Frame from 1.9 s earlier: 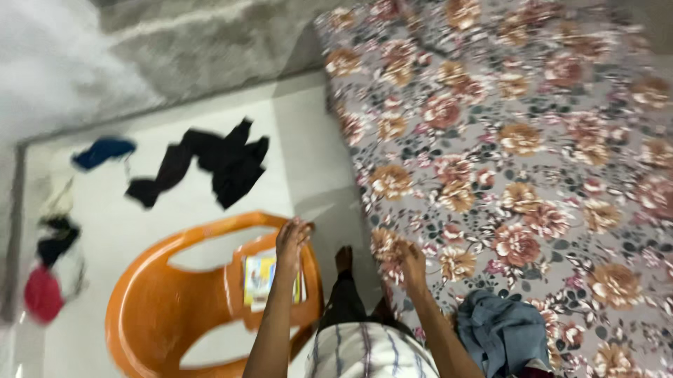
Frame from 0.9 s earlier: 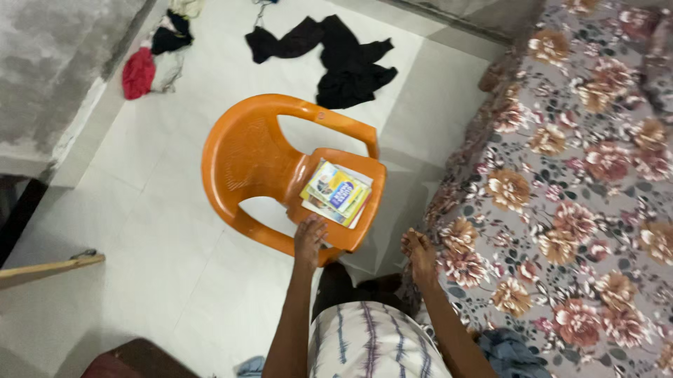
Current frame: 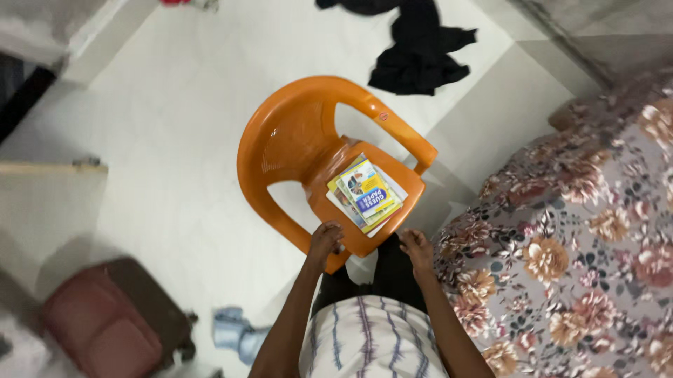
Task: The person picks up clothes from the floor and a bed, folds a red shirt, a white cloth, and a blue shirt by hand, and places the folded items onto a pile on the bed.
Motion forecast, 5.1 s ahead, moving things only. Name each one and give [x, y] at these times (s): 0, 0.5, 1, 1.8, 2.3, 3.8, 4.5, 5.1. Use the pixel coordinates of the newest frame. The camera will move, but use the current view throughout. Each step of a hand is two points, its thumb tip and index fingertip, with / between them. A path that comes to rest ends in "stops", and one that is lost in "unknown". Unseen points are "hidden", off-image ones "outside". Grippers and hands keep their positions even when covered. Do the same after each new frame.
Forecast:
left hand: [339, 227]/[339, 223] [360, 232]/[356, 231] [372, 225]/[359, 223] [364, 216]/[355, 220] [359, 208]/[345, 214] [363, 210]/[348, 211] stops
right hand: [405, 229]/[404, 228] [396, 207]/[401, 202] [383, 208]/[391, 190] [380, 203]/[390, 193] [370, 194]/[384, 188] [385, 200]/[383, 190] [375, 191]/[384, 183] [373, 201]/[379, 191]

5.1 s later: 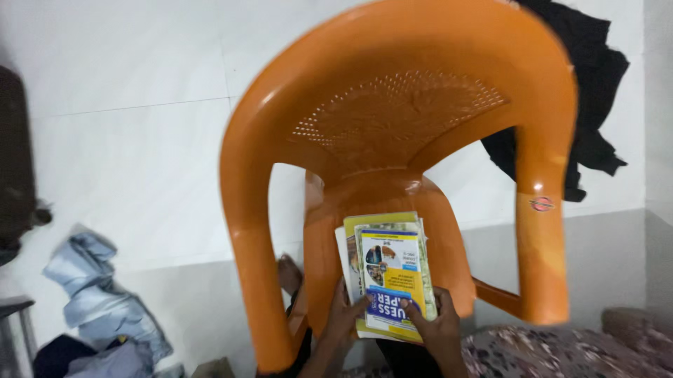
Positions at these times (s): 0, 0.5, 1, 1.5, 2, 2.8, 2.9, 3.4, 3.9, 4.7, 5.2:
stack of books with a blue and yellow Guess Paper cover: [386, 278] outside outside hidden hidden outside outside outside outside outside outside
left hand: [370, 295]/[354, 272] outside outside unknown
right hand: [404, 304]/[420, 291] outside outside unknown

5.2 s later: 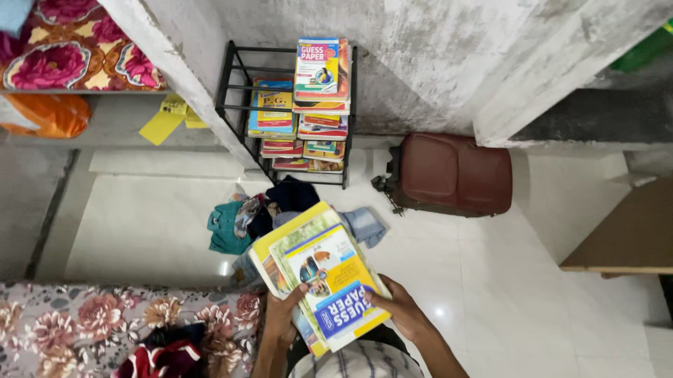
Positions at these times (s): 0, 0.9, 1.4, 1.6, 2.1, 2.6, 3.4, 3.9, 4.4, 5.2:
stack of books with a blue and yellow Guess Paper cover: [321, 279] [301, 204] [294, 202] [289, 193] [279, 153] [272, 112] [256, 68] [257, 69] [256, 68] [258, 63]
left hand: [307, 287]/[301, 269] [262, 226]/[229, 217] [268, 208]/[278, 186] [271, 195]/[276, 175] [254, 138]/[255, 136] [256, 96]/[253, 107] [241, 60]/[247, 73] [240, 54]/[238, 61] [241, 57]/[235, 57] [242, 64]/[227, 48]
right hand: [365, 294]/[365, 278] [307, 201]/[313, 189] [292, 185]/[294, 175] [291, 166]/[292, 153] [324, 126]/[309, 137] [288, 95]/[289, 96] [268, 52]/[271, 55] [268, 62]/[272, 65] [271, 67]/[280, 67] [265, 75]/[274, 60]

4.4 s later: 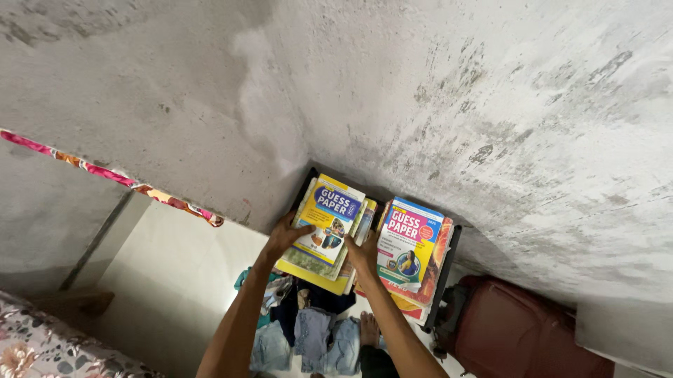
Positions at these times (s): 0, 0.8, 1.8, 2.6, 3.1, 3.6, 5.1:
left hand: [313, 230]/[309, 216] [313, 233]/[303, 209] [293, 291]/[276, 264] outside outside outside outside
right hand: [346, 236]/[358, 232] [337, 242]/[352, 226] [335, 283]/[343, 261] outside outside outside outside

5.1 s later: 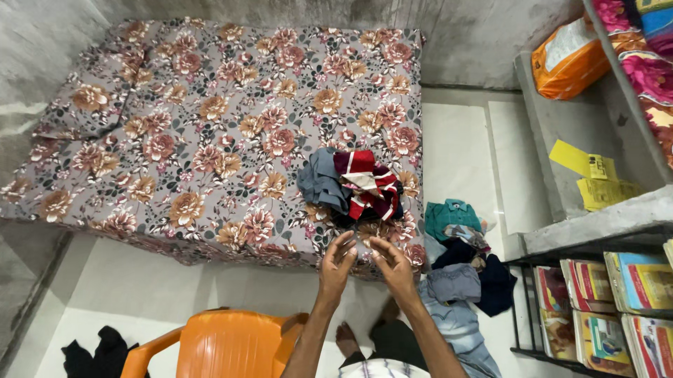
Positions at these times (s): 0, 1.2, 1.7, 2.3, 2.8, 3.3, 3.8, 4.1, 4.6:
left hand: [354, 251]/[350, 233] [334, 180]/[333, 169] [360, 208]/[366, 197] [399, 235]/[406, 222] [472, 286]/[474, 270] [507, 283]/[509, 268] [539, 249]/[539, 239] [533, 247]/[532, 239] [489, 264]/[487, 259]
right hand: [374, 254]/[372, 239] [356, 181]/[357, 173] [391, 234]/[397, 227] [425, 267]/[431, 258] [513, 331]/[514, 320] [548, 340]/[546, 330] [570, 310]/[567, 304] [546, 302]/[542, 300] [475, 294]/[475, 295]

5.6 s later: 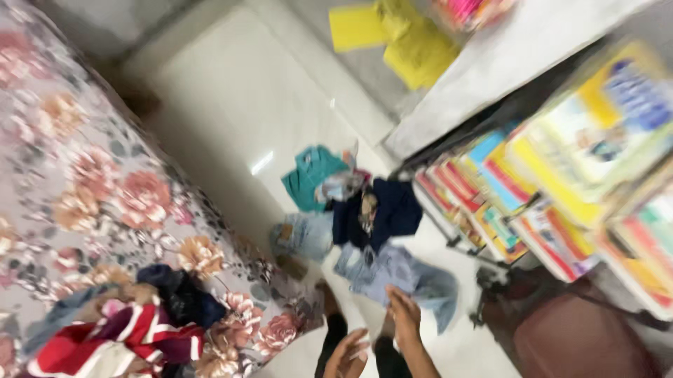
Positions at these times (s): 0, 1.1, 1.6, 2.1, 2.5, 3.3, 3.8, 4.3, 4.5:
lavender-grey embroidered garment: [383, 275] outside outside outside outside outside outside stops
left hand: [365, 354]/[359, 334] outside outside outside outside outside outside outside outside
right hand: [391, 294]/[389, 289] outside outside outside outside outside outside outside outside

